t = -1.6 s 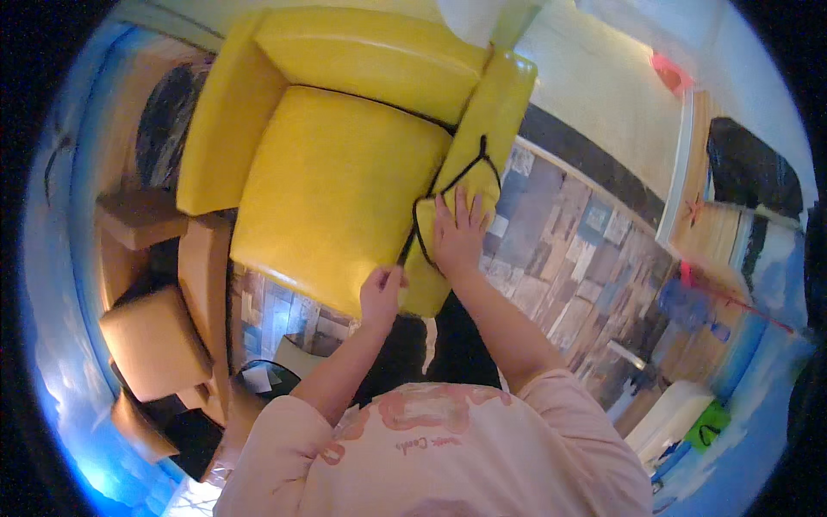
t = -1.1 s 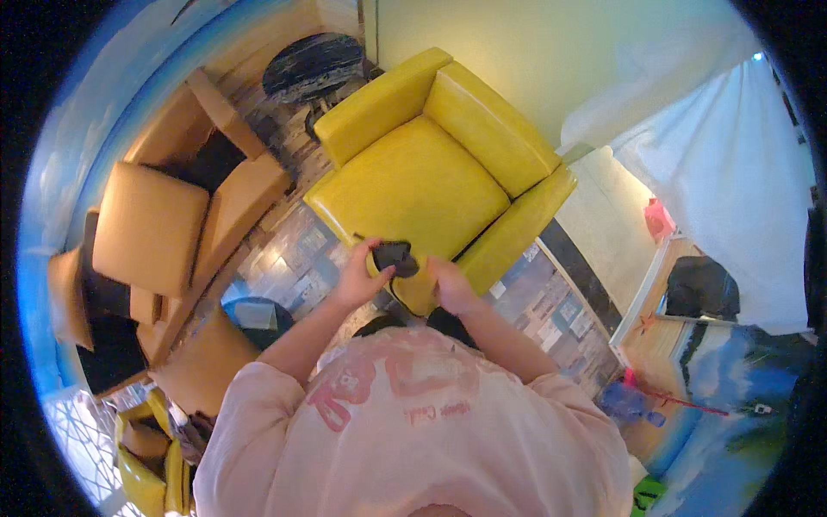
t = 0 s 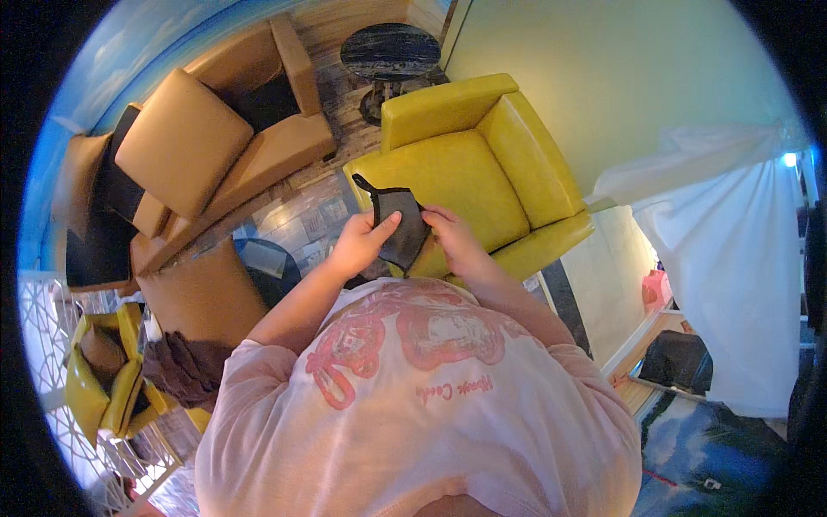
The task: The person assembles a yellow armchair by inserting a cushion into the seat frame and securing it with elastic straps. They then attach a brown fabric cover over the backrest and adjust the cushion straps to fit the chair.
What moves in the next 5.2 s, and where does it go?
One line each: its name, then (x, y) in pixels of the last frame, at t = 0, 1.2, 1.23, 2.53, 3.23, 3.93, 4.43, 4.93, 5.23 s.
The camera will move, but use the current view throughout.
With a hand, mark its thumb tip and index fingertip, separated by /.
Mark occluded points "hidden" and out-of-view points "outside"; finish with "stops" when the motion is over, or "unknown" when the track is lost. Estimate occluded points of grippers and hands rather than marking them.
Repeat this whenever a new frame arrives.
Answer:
yellow and gray cloth with black trim: (401, 227) (352, 104) (355, 105) (363, 80) (405, 109) (440, 94) (443, 93) (392, 111) (385, 119)
left hand: (398, 214)/(402, 226) (348, 95)/(356, 105) (347, 95)/(354, 104) (341, 71)/(342, 66) (407, 132)/(407, 108) (445, 114)/(439, 98) (448, 112)/(446, 100) (400, 129)/(394, 107) (386, 147)/(376, 125)
right hand: (425, 211)/(417, 209) (361, 123)/(368, 106) (366, 121)/(375, 103) (385, 82)/(393, 84) (420, 110)/(421, 103) (443, 91)/(442, 86) (450, 85)/(447, 80) (400, 116)/(397, 103) (386, 126)/(383, 112)

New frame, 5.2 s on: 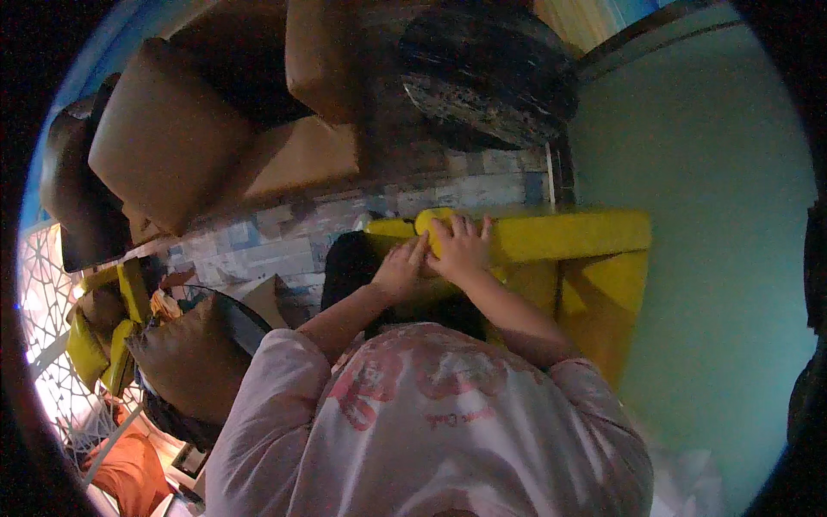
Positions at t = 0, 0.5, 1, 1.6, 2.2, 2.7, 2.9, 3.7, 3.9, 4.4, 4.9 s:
yellow and gray cloth with black trim: (437, 229) (424, 221) (345, 209) (400, 405) outside outside outside outside outside outside outside
left hand: (422, 277)/(421, 231) (356, 228)/(368, 178) (297, 197)/(294, 154) (350, 404)/(373, 415) (430, 508)/outside (406, 515)/(424, 516) outside outside outside outside outside
right hand: (433, 250)/(437, 221) (426, 214)/(432, 209) (366, 202)/(375, 174) (458, 403)/(463, 372) outside outside outside outside outside outside outside

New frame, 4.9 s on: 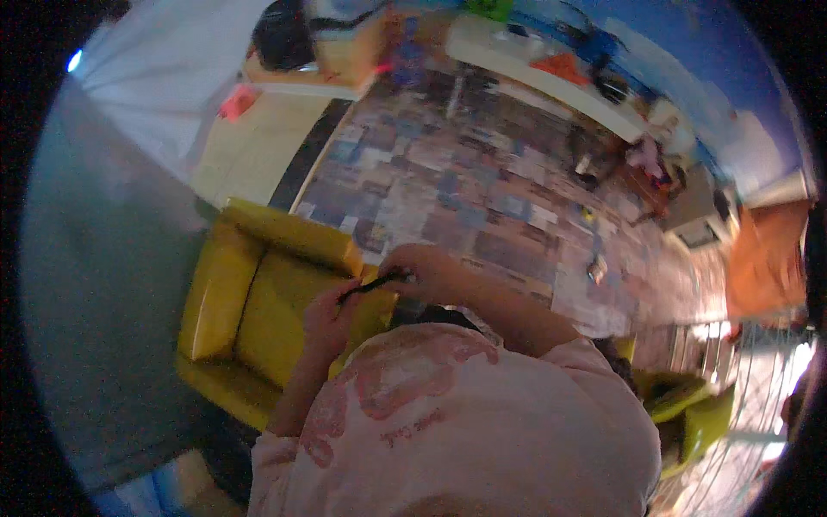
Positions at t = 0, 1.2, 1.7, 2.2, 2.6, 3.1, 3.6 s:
yellow and gray cloth with black trim: (371, 297) (597, 157) (637, 159) (689, 189) (696, 188) (720, 192) (733, 198)
left hand: (355, 297)/(356, 283) (589, 146)/(593, 146) (631, 149)/(637, 150) (685, 180)/(689, 180) (691, 177)/(691, 176) (717, 183)/(718, 181) (729, 192)/(730, 189)
right hand: (393, 287)/(386, 276) (608, 165)/(609, 155) (643, 169)/(645, 167) (691, 197)/(693, 196) (702, 192)/(704, 190) (720, 199)/(722, 199) (734, 204)/(736, 202)

